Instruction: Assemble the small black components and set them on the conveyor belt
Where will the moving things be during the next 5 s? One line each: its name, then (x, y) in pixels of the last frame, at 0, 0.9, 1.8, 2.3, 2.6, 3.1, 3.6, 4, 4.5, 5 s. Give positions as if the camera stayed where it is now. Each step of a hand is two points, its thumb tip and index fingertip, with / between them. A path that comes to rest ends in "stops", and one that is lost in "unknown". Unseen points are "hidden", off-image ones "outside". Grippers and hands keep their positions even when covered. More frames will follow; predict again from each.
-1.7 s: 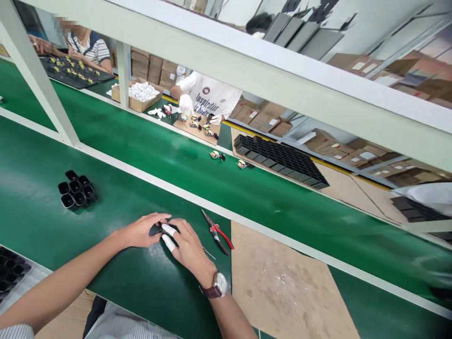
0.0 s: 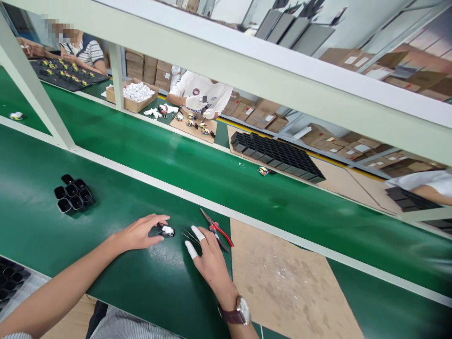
black housing with white insert: (165, 231) (224, 269) (233, 182) stops
metal tweezers: (191, 237) (187, 221) (190, 227) (185, 224) (184, 226) (185, 223) (185, 228) (186, 234) (185, 231) (185, 230)
left hand: (160, 238)/(169, 219) (169, 236)/(169, 237) (178, 222)/(180, 219) (171, 219)/(170, 218) (176, 225)/(175, 225) (167, 211)/(165, 211) (174, 224)/(174, 212) (179, 228)/(179, 213) (176, 223)/(177, 211) (177, 228)/(177, 207)
right hand: (190, 244)/(191, 227) (196, 232)/(187, 223) (196, 234)/(188, 229) (193, 234)/(187, 230) (191, 236)/(184, 230) (195, 235)/(188, 229) (193, 235)/(191, 226) (190, 237)/(187, 229) stops

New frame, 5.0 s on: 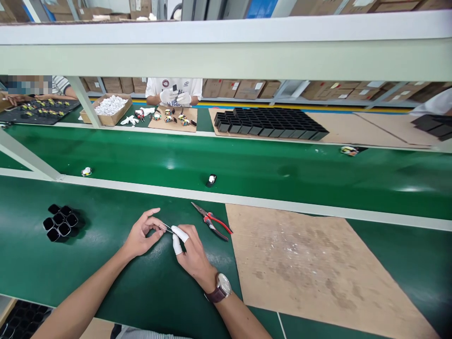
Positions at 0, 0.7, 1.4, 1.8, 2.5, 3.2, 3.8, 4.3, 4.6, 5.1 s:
metal tweezers: (170, 231) (166, 228) (172, 221) (179, 218) (190, 226) stops
white plug insert with circuit board: (87, 171) (87, 171) (87, 171) (106, 182) (130, 197) (121, 238) (122, 236) (137, 241) (134, 239) (121, 240)
black plastic housing: hidden hidden hidden hidden hidden (59, 227) (66, 221) (138, 231) (139, 229) (136, 237)
left hand: (163, 230)/(160, 209) (162, 227)/(155, 204) (144, 207)/(147, 209) (127, 165)/(121, 154) (137, 195)/(134, 184) (65, 225)/(65, 214) (80, 221)/(79, 225) (143, 236)/(146, 227) (144, 244)/(141, 212) (144, 252)/(143, 215)
right hand: (178, 238)/(171, 226) (176, 238)/(168, 225) (185, 231)/(176, 223) (192, 228)/(182, 221) (151, 232)/(146, 226) (145, 230)/(143, 218) (143, 232)/(137, 221) (161, 240)/(153, 226) (161, 237)/(158, 222) (160, 238)/(151, 226)

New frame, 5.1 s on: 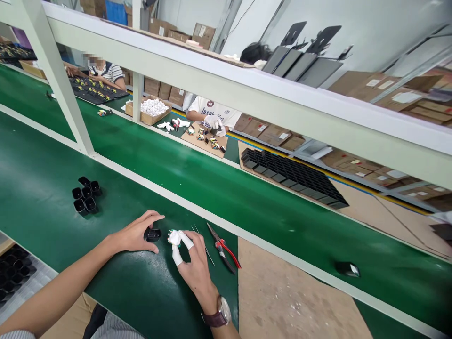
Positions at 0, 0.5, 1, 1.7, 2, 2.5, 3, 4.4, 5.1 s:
metal tweezers: (204, 245) (204, 245) (204, 245) (204, 245) (204, 245) (204, 245) (204, 245) (179, 245) (175, 244)
white plug insert with circuit board: (174, 237) (168, 244) (162, 241) (161, 239) (160, 238) (164, 241) hidden (167, 241) (165, 239)
black plastic housing: (153, 234) (155, 239) (153, 240) (155, 238) (156, 237) (158, 243) (159, 234) (159, 241) (156, 236)
left hand: (158, 252)/(165, 217) (165, 249)/(164, 232) (166, 248)/(165, 232) (166, 249)/(164, 235) (168, 254)/(166, 238) (165, 250)/(171, 235) (160, 246)/(170, 230) (166, 248)/(170, 238) (167, 248)/(170, 240)
right hand: (179, 245)/(178, 231) (174, 251)/(175, 236) (168, 249)/(171, 230) (167, 248)/(163, 231) (166, 251)/(163, 242) (166, 251)/(165, 242) (168, 250)/(160, 237) (191, 259)/(182, 256) (184, 253)/(176, 257)

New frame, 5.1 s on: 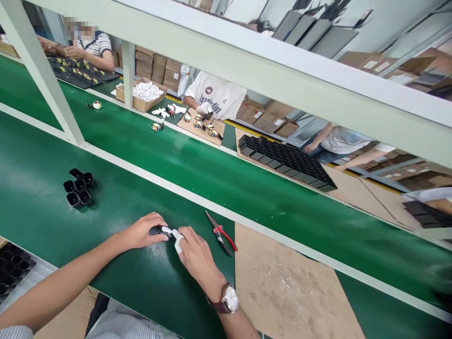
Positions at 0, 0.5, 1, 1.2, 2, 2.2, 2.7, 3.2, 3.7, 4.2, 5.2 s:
metal tweezers: (174, 234) (188, 225) (207, 238) (207, 238) (194, 226) (194, 224) (193, 223) (191, 225) (189, 225) (187, 227) (196, 220)
white plug insert with circuit board: (166, 231) (175, 232) (196, 244) (202, 247) (224, 227) (201, 183) (237, 178) stops
black plastic housing: (157, 230) (171, 233) (193, 246) (199, 250) (223, 231) (202, 186) (234, 181) stops
left hand: (167, 237)/(169, 229) (164, 241)/(169, 234) (165, 238)/(167, 239) (166, 239)/(167, 239) (164, 206)/(157, 204) (167, 179)/(161, 176) (175, 201)/(177, 195) (181, 221)/(184, 222) (174, 212)/(173, 216) (180, 221)/(179, 226) (176, 214)/(175, 217)
right hand: (184, 242)/(177, 245) (199, 234)/(192, 227) (179, 238)/(167, 232) (180, 235)/(169, 227) (197, 232)/(192, 221) (197, 230)/(191, 223) (196, 229)/(190, 226) (195, 232)/(187, 228) (194, 233)/(187, 224) (192, 235)/(183, 227) (202, 231)/(194, 224)

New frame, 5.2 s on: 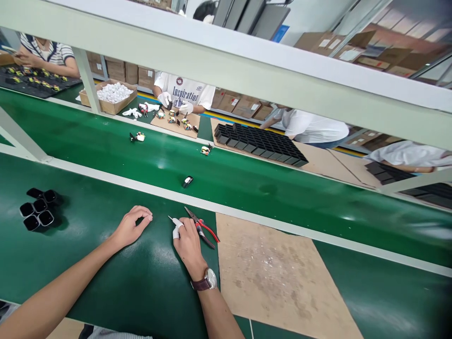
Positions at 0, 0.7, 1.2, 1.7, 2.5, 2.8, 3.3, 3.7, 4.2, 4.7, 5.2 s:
metal tweezers: (172, 219) (165, 222) (164, 223) (160, 226) (159, 230) (160, 230) (160, 227) (160, 228) (160, 227) (174, 217) (186, 227)
white plug insert with circuit board: outside outside outside outside outside outside outside outside outside outside (128, 173)
white plug insert with circuit board: (76, 153) (76, 153) (76, 153) (76, 153) (76, 153) (76, 153) (76, 153) (76, 153) (76, 153) (76, 153) (116, 166)
left hand: (151, 217)/(151, 221) (152, 221)/(154, 220) (153, 222)/(155, 221) (156, 227)/(160, 222) (157, 230)/(158, 227) (157, 230)/(159, 228) (155, 226)/(158, 225) (153, 222)/(156, 222) (154, 225)/(158, 224) (155, 224)/(155, 224) (132, 179)/(127, 168)
right hand: (181, 229)/(172, 224) (174, 231)/(166, 221) (173, 232)/(165, 223) (170, 235)/(161, 225) (169, 236)/(160, 228) (169, 237)/(160, 227) (170, 236)/(161, 227) (170, 236)/(162, 227) (171, 236)/(161, 228) (182, 226)/(175, 221) (168, 235)/(158, 230)

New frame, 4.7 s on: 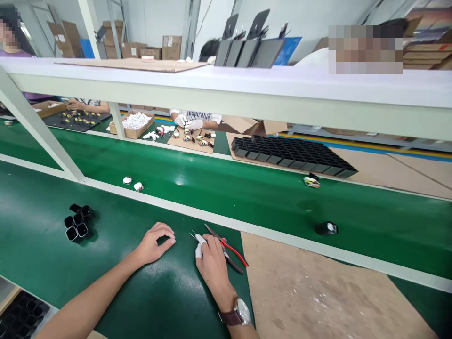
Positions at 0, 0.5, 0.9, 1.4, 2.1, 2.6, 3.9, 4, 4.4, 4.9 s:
metal tweezers: (194, 235) (208, 247) stops
white plug insert with circuit board: (138, 186) (148, 189) (154, 191) (164, 230) (173, 242) (174, 247) (169, 251) (169, 252) (162, 256) (161, 255)
white plug insert with circuit board: (127, 180) (139, 183) (147, 199) (157, 217) stops
black plastic housing: hidden hidden hidden hidden (125, 243) (160, 246) (158, 250) stops
left hand: (174, 240)/(175, 240) (153, 195)/(147, 185) (158, 194)/(155, 191) (115, 212)/(113, 201) (127, 251)/(126, 251) (163, 250)/(168, 238) (161, 264)/(167, 237) (161, 265)/(166, 246) (165, 265)/(166, 245) (164, 262)/(165, 244)
right hand: (203, 245)/(195, 239) (188, 254)/(178, 247) (186, 253)/(180, 248) (185, 253)/(176, 245) (176, 253)/(171, 242) (179, 255)/(175, 238) (179, 258)/(173, 244) (178, 259)/(173, 244) (172, 263)/(164, 249) (169, 261)/(162, 250)

